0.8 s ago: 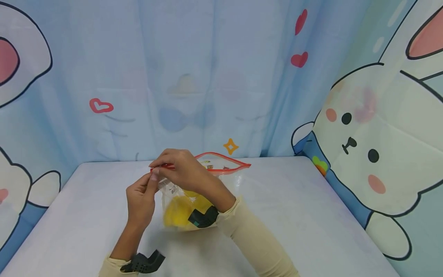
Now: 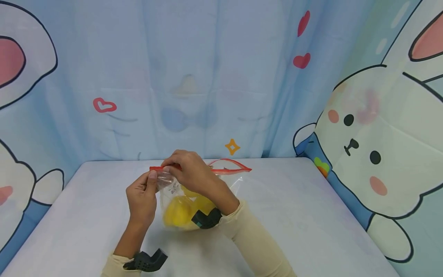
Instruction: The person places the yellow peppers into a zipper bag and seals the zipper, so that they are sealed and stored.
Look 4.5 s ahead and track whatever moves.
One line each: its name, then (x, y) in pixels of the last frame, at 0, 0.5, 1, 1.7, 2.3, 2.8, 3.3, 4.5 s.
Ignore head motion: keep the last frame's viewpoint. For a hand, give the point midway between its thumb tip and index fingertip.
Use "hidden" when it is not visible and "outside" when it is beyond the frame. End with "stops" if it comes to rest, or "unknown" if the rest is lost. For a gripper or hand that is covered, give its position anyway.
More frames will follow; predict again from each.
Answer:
left hand: (174, 171) (172, 170) (170, 169) (168, 168) (168, 167) (168, 167) (169, 167) (192, 199)
right hand: (178, 168) (196, 167) (205, 167) (220, 166) (228, 168) (242, 169) (256, 168) (230, 196)

